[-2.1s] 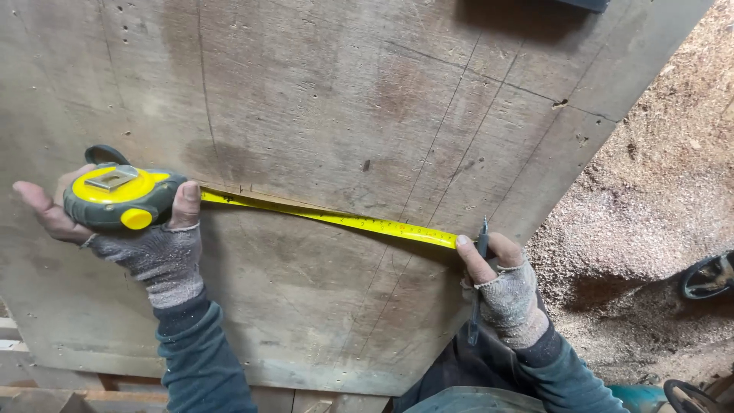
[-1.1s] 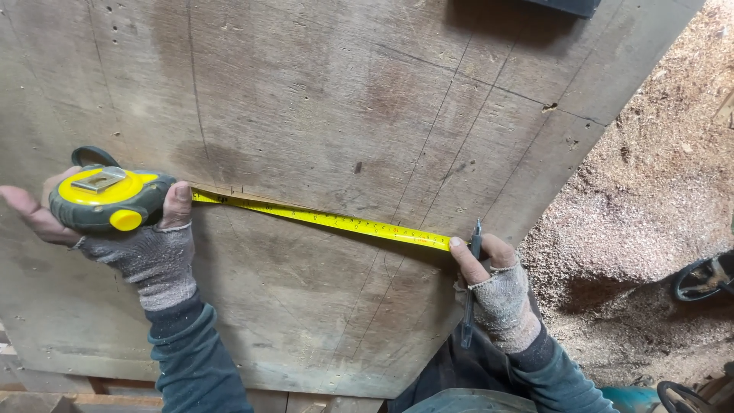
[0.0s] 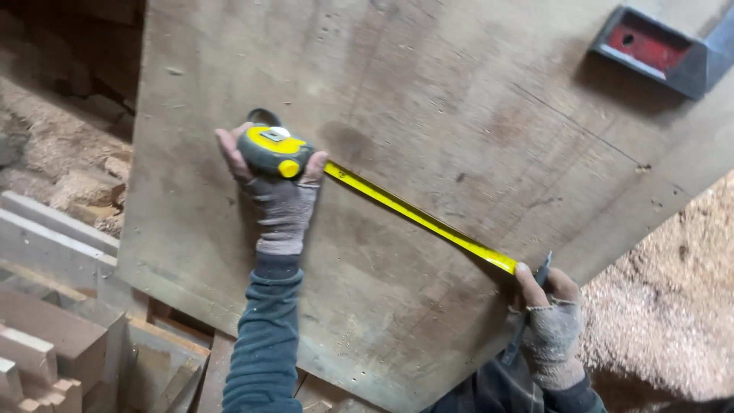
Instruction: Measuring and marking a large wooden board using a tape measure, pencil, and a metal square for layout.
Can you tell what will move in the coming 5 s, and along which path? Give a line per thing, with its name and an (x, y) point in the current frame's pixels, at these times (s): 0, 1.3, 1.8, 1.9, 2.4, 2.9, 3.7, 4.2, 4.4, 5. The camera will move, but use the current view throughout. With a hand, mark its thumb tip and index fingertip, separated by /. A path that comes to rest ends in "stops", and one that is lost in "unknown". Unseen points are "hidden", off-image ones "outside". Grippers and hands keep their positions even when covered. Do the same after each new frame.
grey-blue pen: (528, 307) (445, 216) (452, 202) (452, 205) (410, 214) (424, 207) stops
left hand: (321, 154)/(219, 138) (331, 158)/(242, 133) (327, 157)/(241, 132) (328, 158)/(240, 133) (326, 155)/(240, 131) (326, 154)/(242, 124) (316, 151)/(233, 125) stops
right hand: (516, 266)/(541, 307) (399, 192)/(400, 184) (404, 183)/(404, 179) (405, 184)/(408, 176) (373, 187)/(379, 173) (377, 182)/(378, 175) stops

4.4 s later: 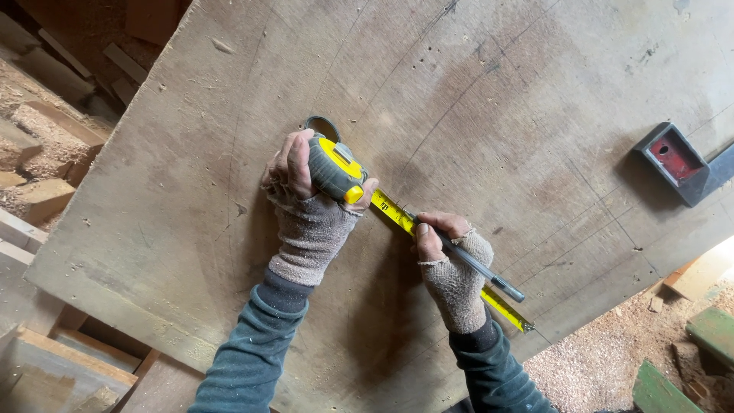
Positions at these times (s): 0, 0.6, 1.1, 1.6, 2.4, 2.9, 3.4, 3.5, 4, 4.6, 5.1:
grey-blue pen: (467, 256) (464, 257) (464, 258) (462, 260) (461, 244) (460, 283) (445, 299) (450, 295) (455, 295) stops
left hand: (371, 181)/(304, 136) (370, 180)/(303, 137) (365, 179)/(302, 138) (364, 178)/(304, 137) (365, 193)/(313, 149) (366, 192)/(314, 147) (367, 175)/(293, 126) (371, 177)/(295, 125) (388, 189)/(292, 124) (390, 187)/(297, 137) (388, 187)/(303, 144)
right hand: (423, 223)/(421, 215) (422, 224)/(422, 217) (424, 222)/(423, 214) (421, 224)/(420, 217) (419, 214)/(415, 208) (435, 266)/(432, 240) (437, 267)/(441, 254) (448, 272)/(445, 250) (445, 256)/(458, 268) (450, 257)/(460, 275) (453, 279)/(450, 251)

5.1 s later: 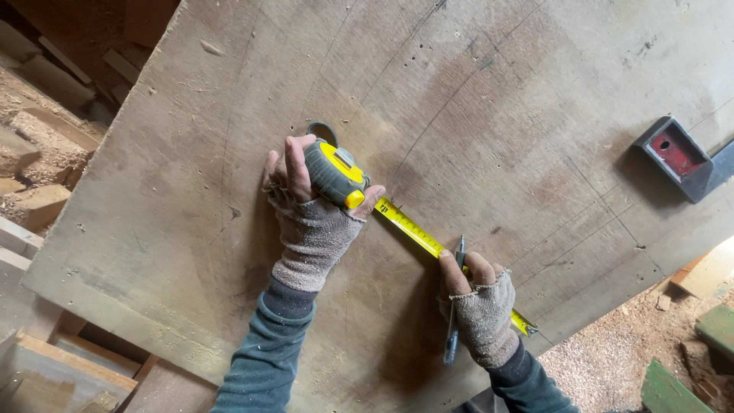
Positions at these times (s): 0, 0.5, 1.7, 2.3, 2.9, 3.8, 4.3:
yellow and grey tape measure: (335, 173) (333, 176) (337, 173) (337, 174) (336, 178) (236, 270) (237, 359)
grey-blue pen: (455, 299) (456, 300) (478, 255) (472, 264) (466, 267) (711, 175) hidden
metal try square with red handle: (697, 177) (697, 177) (697, 177) (697, 177) (697, 177) outside (589, 263)
left hand: (382, 188)/(292, 145) (382, 189)/(292, 147) (383, 190)/(300, 143) (378, 192)/(303, 139) (378, 193)/(300, 142) (250, 278)/(225, 220) (523, 362)/(460, 297)
right hand: (451, 280)/(447, 252) (452, 276)/(447, 252) (431, 225)/(427, 220) (430, 228)/(424, 223) (428, 225)/(423, 224) (669, 176)/(692, 129) (612, 294)/(609, 286)

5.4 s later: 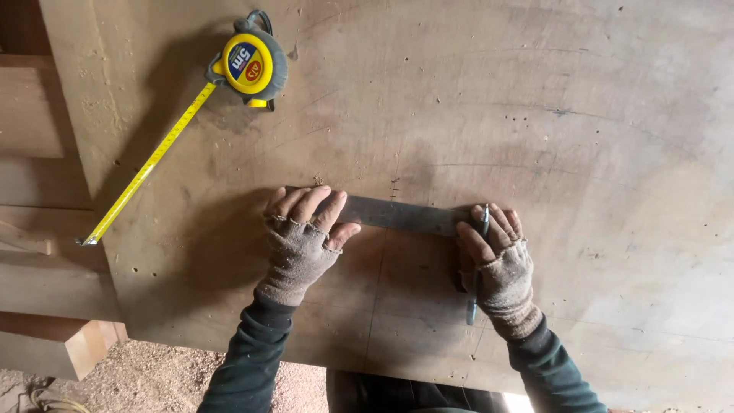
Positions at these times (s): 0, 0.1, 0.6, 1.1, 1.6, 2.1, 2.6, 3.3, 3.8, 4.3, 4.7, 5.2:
grey-blue pen: (478, 264) (480, 264) (482, 259) (486, 257) (487, 256) (485, 257) (485, 256) (485, 260) (485, 259) (483, 258) (487, 261) (451, 207)
metal try square with red handle: (407, 217) (406, 216) (407, 216) (409, 219) (409, 220) (409, 219) (410, 218) (409, 217) (410, 214) (411, 212) (410, 213) (385, 208)
left hand: (359, 226)/(345, 196) (358, 222)/(344, 192) (358, 217)/(345, 187) (355, 215)/(342, 189) (356, 217)/(343, 191) (357, 216)/(344, 190) (356, 216)/(344, 189) (355, 216)/(344, 189) (356, 216)/(345, 189) (359, 215)/(348, 190) (401, 240)/(395, 220) (419, 242)/(397, 211)
right hand: (461, 241)/(458, 227) (462, 241)/(459, 227) (461, 236)/(466, 223) (463, 232)/(475, 221) (460, 233)/(473, 221) (462, 233)/(471, 221) (461, 233)/(471, 221) (461, 235)/(472, 222) (461, 234)/(470, 221) (461, 234)/(469, 222) (462, 239)/(473, 218) (399, 203)/(387, 189)

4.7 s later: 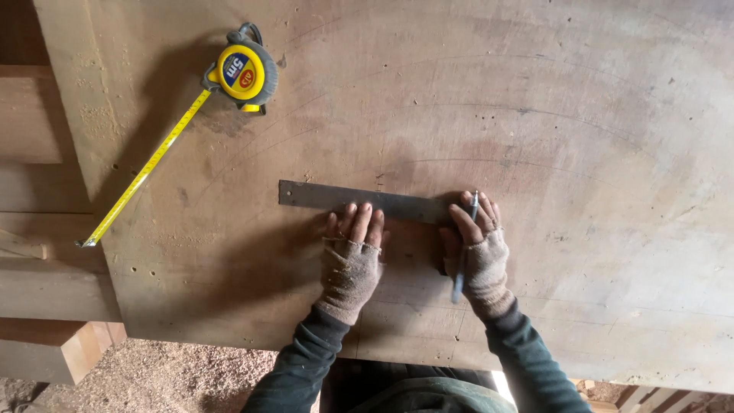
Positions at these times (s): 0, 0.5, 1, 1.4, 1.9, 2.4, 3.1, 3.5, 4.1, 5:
grey-blue pen: (466, 247) (431, 199) (428, 204) (424, 205) (447, 237) (424, 333) (427, 328) (428, 327) (428, 328) (429, 347)
metal try square with red handle: (396, 205) (366, 202) (362, 203) (363, 201) (383, 227) (376, 326) (376, 328) (378, 321) (374, 323) (364, 331)
left hand: (388, 231)/(382, 212) (405, 233)/(384, 205) (404, 228)/(383, 203) (405, 227)/(386, 202) (371, 210)/(372, 183) (343, 314)/(341, 290) (338, 309)/(337, 288) stops
right hand: (443, 229)/(452, 209) (385, 197)/(373, 184) (385, 201)/(376, 195) (381, 199)/(369, 194) (430, 228)/(424, 213) (417, 351)/(409, 323) (424, 331)/(416, 306) (421, 338)/(417, 305) (419, 340)/(416, 302) (391, 320)/(389, 301)

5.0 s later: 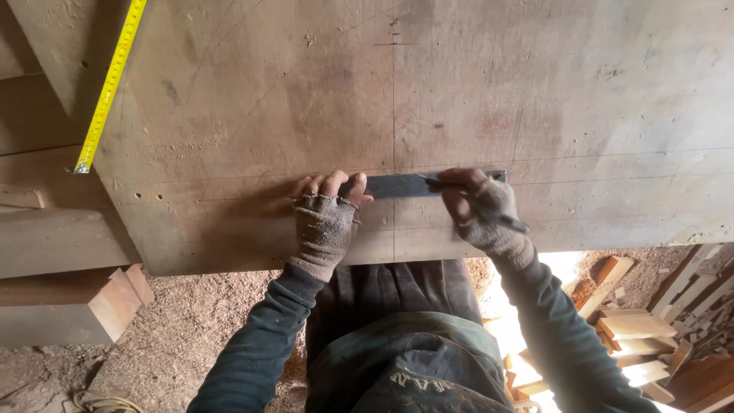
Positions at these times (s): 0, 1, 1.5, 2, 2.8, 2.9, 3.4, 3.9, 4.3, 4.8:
yellow and grey tape measure: (111, 83) (111, 83) (111, 83) (111, 83) (111, 83) (111, 83) outside (269, 35) (272, 308) (271, 355)
grey-blue pen: (482, 208) (428, 190) (464, 200) (585, 205) (398, 88) (307, 27) outside outside hidden hidden
metal try square with red handle: (411, 185) (406, 184) (410, 224) (539, 243) outside stops
left hand: (371, 196)/(363, 177) (374, 198)/(363, 175) (375, 203)/(365, 176) outside (272, 366)/(284, 356) (267, 359)/(275, 355) (238, 394)/(249, 388) (172, 357)/(183, 343) (209, 370)/(219, 296) (277, 373)/(281, 364)
right hand: (434, 188)/(427, 171) (394, 187)/(387, 179) (446, 199)/(442, 183) (564, 209)/(554, 197) (367, 111)/(359, 73) (286, 72)/(263, 12) outside (269, 40)/(235, 20) (256, 352)/(262, 287) (391, 338)/(392, 341)

